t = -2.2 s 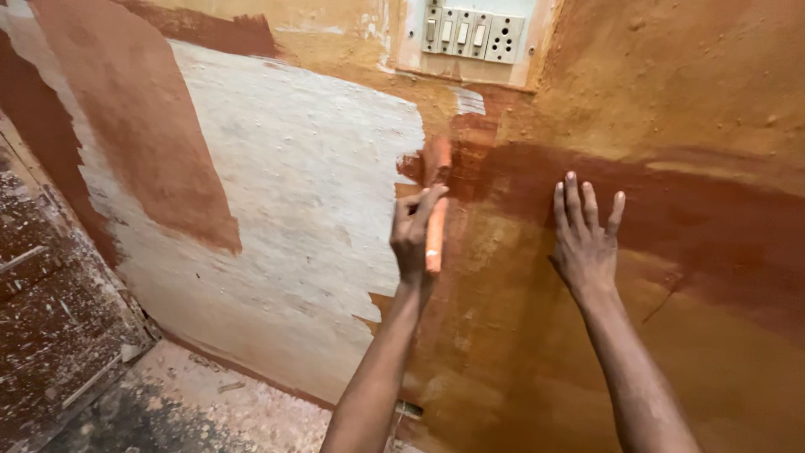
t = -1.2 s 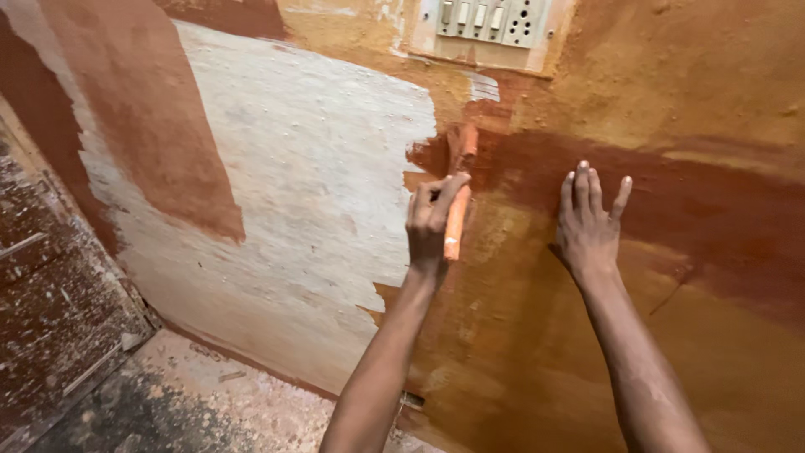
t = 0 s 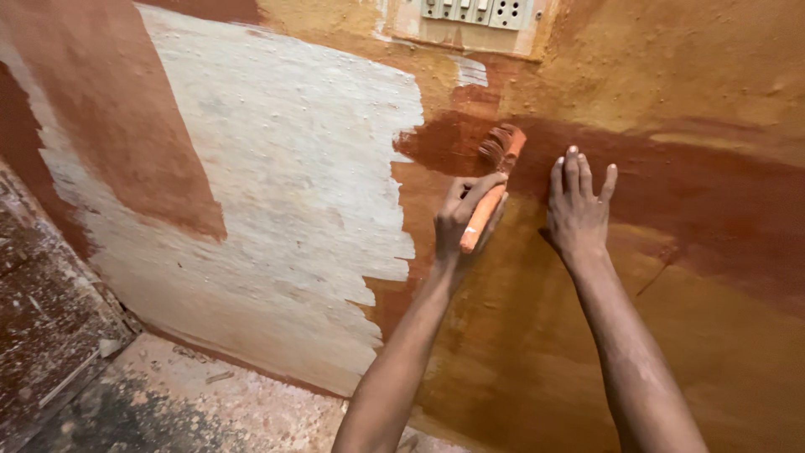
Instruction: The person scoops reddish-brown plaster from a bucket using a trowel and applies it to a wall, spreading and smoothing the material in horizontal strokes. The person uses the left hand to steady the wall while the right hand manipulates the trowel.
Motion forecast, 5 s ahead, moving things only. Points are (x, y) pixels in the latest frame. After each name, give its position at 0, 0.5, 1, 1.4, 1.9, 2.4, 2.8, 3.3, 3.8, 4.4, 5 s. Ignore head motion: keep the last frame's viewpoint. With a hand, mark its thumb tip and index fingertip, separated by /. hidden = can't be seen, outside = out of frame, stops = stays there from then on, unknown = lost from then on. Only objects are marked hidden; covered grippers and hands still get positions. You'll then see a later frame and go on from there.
orange-handled paintbrush: (496, 180) (433, 168) (496, 177) (458, 172) (490, 190) (453, 184) (431, 185) (493, 199) (416, 193) (482, 202) (544, 216)
left hand: (501, 195)/(498, 174) (443, 178)/(435, 160) (503, 190)/(498, 170) (469, 180)/(460, 161) (493, 207)/(493, 182) (464, 194)/(457, 175) (433, 198)/(432, 176) (499, 210)/(494, 191) (425, 199)/(419, 185) (491, 213)/(484, 193) (530, 237)/(535, 210)
right hand: (555, 204)/(562, 157) (549, 218)/(562, 159) (560, 208)/(563, 161) (560, 207)/(562, 159) (561, 209)/(563, 161) (562, 211)/(564, 159) (561, 212)/(564, 157) (549, 230)/(563, 161) (551, 220)/(566, 163) (495, 250)/(552, 181) (529, 243)/(554, 214)

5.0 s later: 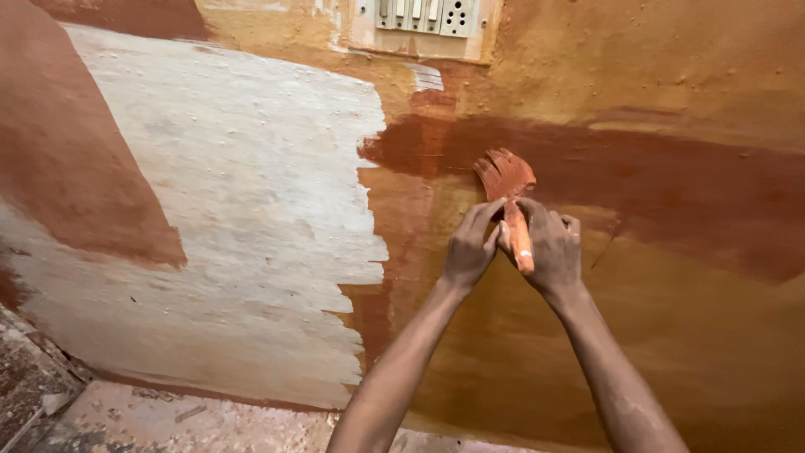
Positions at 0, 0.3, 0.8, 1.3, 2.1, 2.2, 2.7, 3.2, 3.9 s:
orange-handled paintbrush: (512, 204) (537, 209) (615, 223) (672, 221) (649, 224) (676, 227) (662, 218) (582, 220) (665, 233)
left hand: (501, 226)/(503, 200) (495, 226)/(497, 206) (486, 196)/(516, 155) (497, 236)/(513, 155) stops
right hand: (501, 231)/(521, 201) (535, 235)/(542, 207) (609, 247)/(621, 221) (642, 244)/(659, 221) (642, 250)/(652, 227) (665, 253)/(679, 231) (646, 236)/(655, 215) (581, 240)/(582, 216) (645, 252)/(659, 232)

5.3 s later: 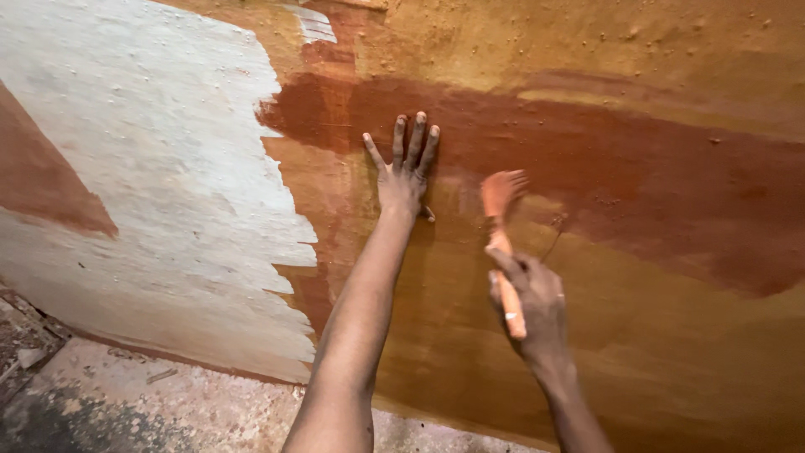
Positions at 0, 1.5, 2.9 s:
orange-handled paintbrush: (501, 245) (506, 267) (574, 271)
left hand: (429, 219)/(434, 125) (380, 223)/(419, 192) (395, 243)/(415, 204)
right hand: (495, 278)/(494, 248) (499, 293)/(507, 270) (548, 288)/(563, 275)

